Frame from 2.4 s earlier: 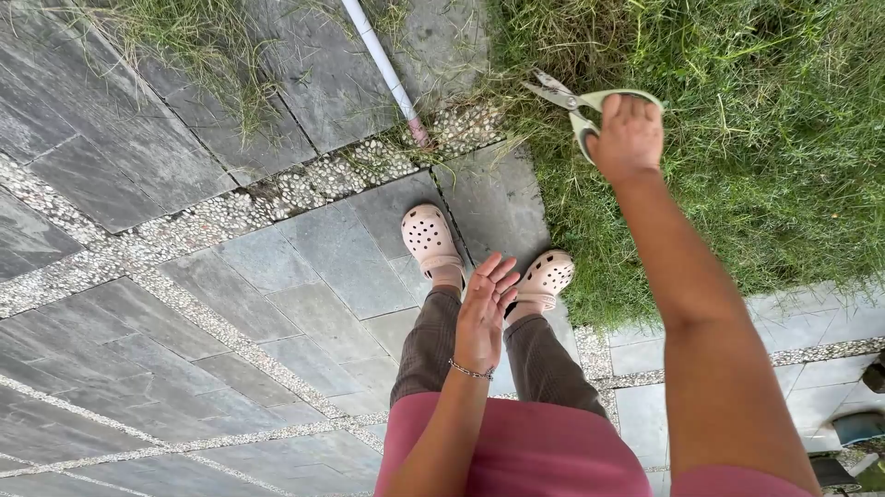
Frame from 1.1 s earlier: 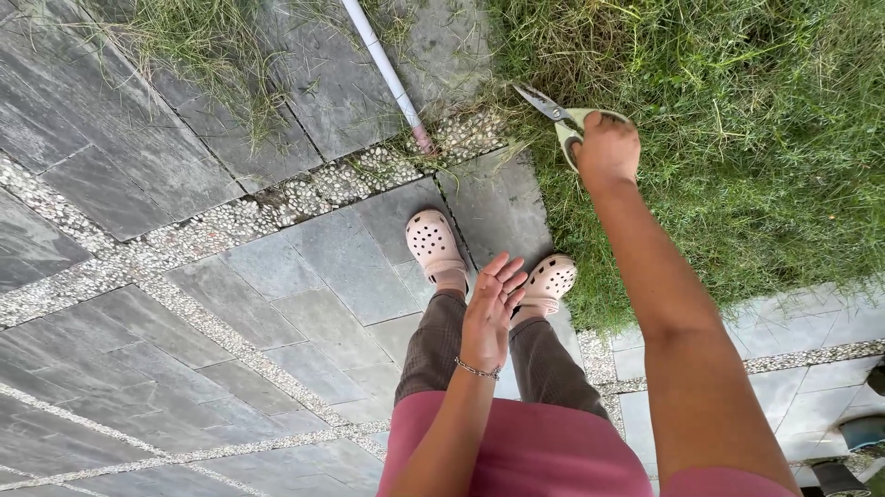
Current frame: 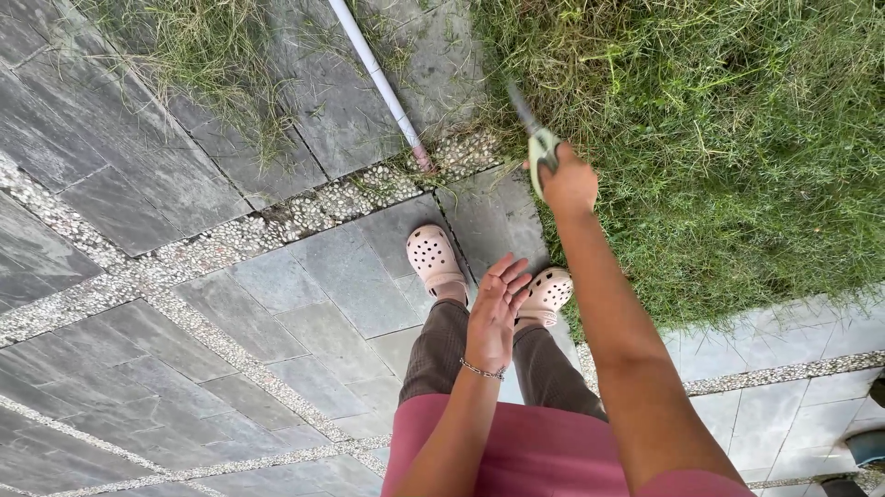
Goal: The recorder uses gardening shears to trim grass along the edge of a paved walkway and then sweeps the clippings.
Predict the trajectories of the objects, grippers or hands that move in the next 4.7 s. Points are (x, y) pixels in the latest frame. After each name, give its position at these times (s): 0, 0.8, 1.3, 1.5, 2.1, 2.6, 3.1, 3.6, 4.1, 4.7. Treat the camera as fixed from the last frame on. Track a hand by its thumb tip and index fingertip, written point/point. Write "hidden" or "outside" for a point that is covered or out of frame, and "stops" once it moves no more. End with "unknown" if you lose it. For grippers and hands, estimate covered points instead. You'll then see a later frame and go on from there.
pale green-handled shears: (538, 138) (532, 147) (517, 222) (534, 246) (513, 214) (535, 172) (536, 161) (525, 144) (503, 159) (498, 234)
left hand: (492, 279)/(513, 258) (491, 280)/(511, 258) (490, 282)/(508, 259) (487, 285)/(506, 262) (493, 294)/(511, 269) (494, 294)/(513, 271) (498, 294)/(515, 270) (491, 288)/(508, 265) (487, 283)/(503, 259) (490, 292)/(504, 276)
right hand: (541, 163)/(553, 157) (520, 150)/(529, 176) (508, 230)/(523, 237) (525, 263)/(529, 263) (514, 219)/(511, 221) (521, 180)/(532, 209) (522, 164)/(526, 185) (514, 150)/(516, 178) (497, 172)/(505, 201) (490, 252)/(504, 256)

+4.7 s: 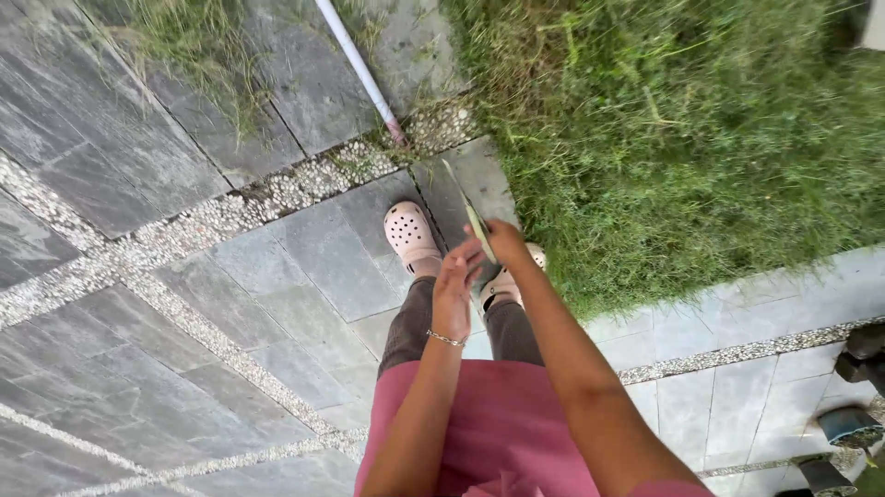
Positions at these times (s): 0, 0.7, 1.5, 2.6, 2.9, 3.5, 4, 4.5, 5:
pale green-handled shears: (472, 215) (583, 295) (638, 258) (604, 146) (666, 106) (654, 121) (645, 120) (643, 113) (626, 96)
left hand: (458, 259)/(473, 246) (499, 334)/(510, 335) (580, 237)/(576, 220) (607, 36)/(597, 29) (637, 67)/(637, 43) (589, 29)/(579, 32) (577, 57)/(589, 41) outside outside
right hand: (464, 231)/(478, 237) (568, 314)/(560, 322) (626, 267)/(604, 280) (591, 153)/(576, 155) (647, 107)/(633, 113) (637, 122)/(626, 125) (629, 122)/(613, 135) (629, 115)/(610, 128) (607, 105)/(596, 118)

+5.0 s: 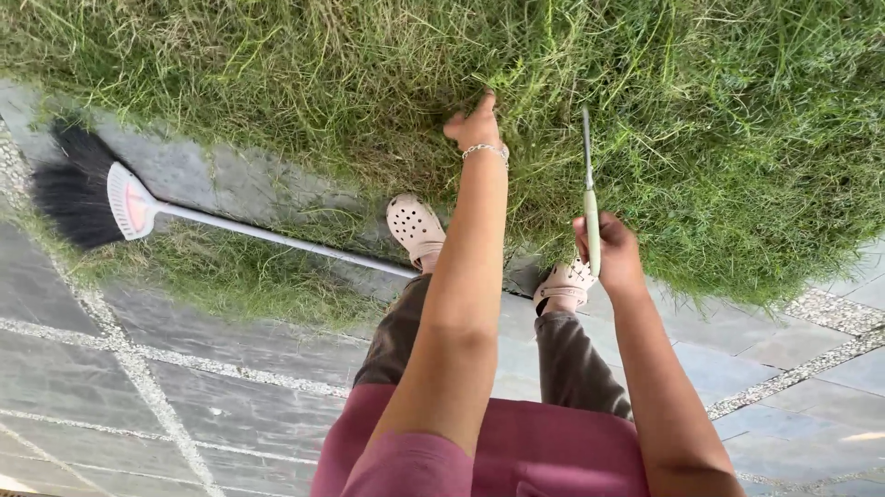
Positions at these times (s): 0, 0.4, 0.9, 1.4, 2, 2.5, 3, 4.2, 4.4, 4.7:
pale green-handled shears: (590, 193) (579, 188) (563, 201) (548, 203) (550, 181) (612, 175) (655, 148) (709, 97) (713, 96) (745, 79)
small tuft of grass: hidden (497, 92) (481, 152) (482, 167) (489, 197) (532, 106) hidden hidden hidden hidden
left hand: (487, 94)/(458, 113) (472, 72)/(484, 94) (493, 167)/(494, 188) (489, 183)/(501, 187) (500, 210)/(512, 206) (524, 125)/(525, 108) (567, 93)/(589, 57) outside outside outside
right hand: (576, 222)/(577, 230) (568, 216)/(566, 224) (556, 231)/(559, 242) (543, 213)/(567, 236) (548, 196)/(586, 214) (596, 184)/(595, 206) (644, 166)/(632, 192) (706, 127)/(666, 129) (706, 130)/(667, 139) (738, 119)/(690, 126)

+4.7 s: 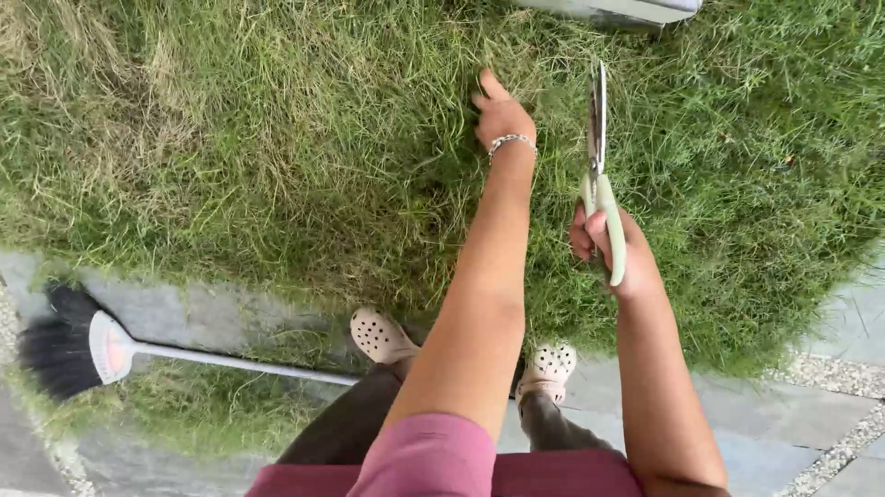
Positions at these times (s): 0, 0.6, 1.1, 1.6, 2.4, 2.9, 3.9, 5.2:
pale green-handled shears: (599, 179) (548, 193) (502, 166) (583, 287) outside outside (632, 357) (608, 320)
handful of long grass: hidden (460, 118) (463, 120) (264, 304) hidden hidden hidden hidden
left hand: (490, 75)/(477, 93) (467, 145)/(457, 130) (471, 146)/(474, 146) (276, 321)/(270, 303) (400, 461)/(392, 450) outside (623, 493)/(596, 471) (527, 298)/(524, 300)
right hand: (597, 213)/(576, 219) (548, 206)/(547, 230) (508, 174)/(508, 196) (599, 309)/(583, 320) outside outside (625, 384)/(666, 375) (608, 346)/(631, 329)

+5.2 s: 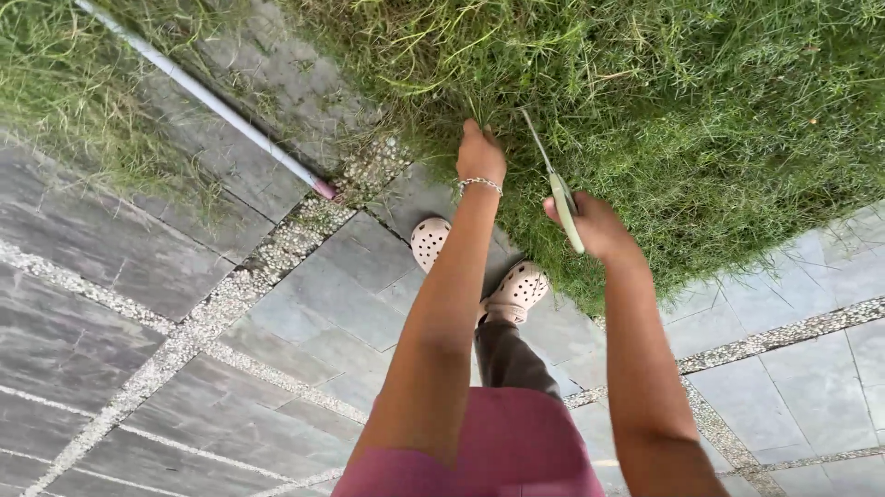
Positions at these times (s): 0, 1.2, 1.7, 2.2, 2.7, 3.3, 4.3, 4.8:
pale green-handled shears: (556, 182) (531, 137) (605, 208) (570, 279) (529, 277) (498, 273) (577, 203) (528, 215)
clump of green grass: (480, 113) (526, 148) (446, 232) (296, 195) stops
left hand: (486, 128)/(480, 131) (526, 166)/(527, 168) (456, 255)/(458, 248) (355, 267)/(321, 269) (465, 292)/(459, 281) (452, 313)/(431, 284) (449, 313)/(434, 286) (457, 321)/(443, 293)
right hand: (544, 202)/(565, 205) (529, 150)/(547, 166) (594, 223)/(615, 248) (558, 284)/(569, 312) (517, 294)/(533, 300) (483, 295)/(510, 284) (566, 209)/(554, 232) (514, 224)/(519, 247)

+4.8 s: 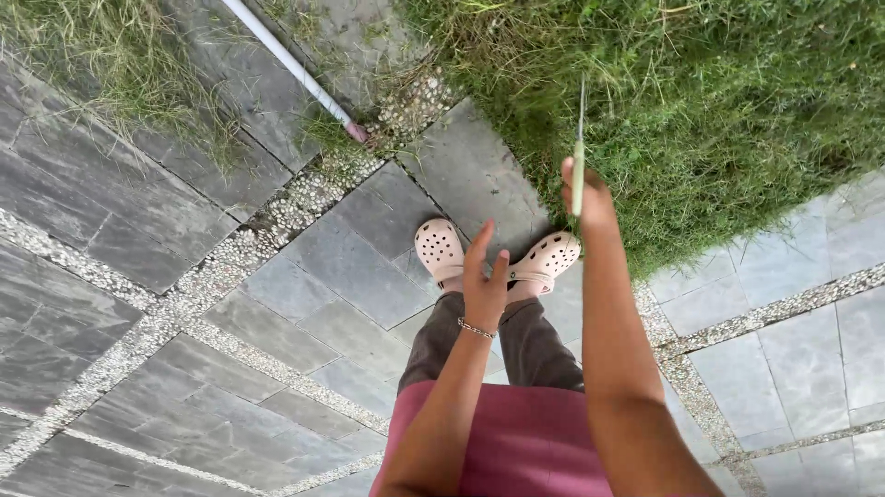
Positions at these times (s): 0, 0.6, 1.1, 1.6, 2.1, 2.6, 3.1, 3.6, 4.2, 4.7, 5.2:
pale green-handled shears: (579, 148) (529, 199) (561, 277) (572, 234) (576, 233) (577, 226) (576, 220) (574, 225) (569, 209) (557, 213) (558, 170)
left hand: (506, 253)/(492, 224) (506, 261)/(496, 235) (518, 282)/(505, 260) (550, 304)/(539, 276) (562, 307)/(550, 279) (567, 303)/(550, 271) (558, 316)/(551, 284) (554, 321)/(547, 288) (555, 321)/(547, 287) (555, 317)/(547, 283) (549, 315)/(542, 281)
right hand: (565, 156)/(565, 184) (513, 221)/(521, 221) (540, 291)/(571, 293) (555, 248)/(586, 249) (560, 246)/(590, 248) (567, 243)/(587, 238) (571, 245)/(588, 241) (568, 243)/(592, 237) (564, 229)/(586, 225) (551, 235)/(573, 226) (547, 189)/(573, 188)

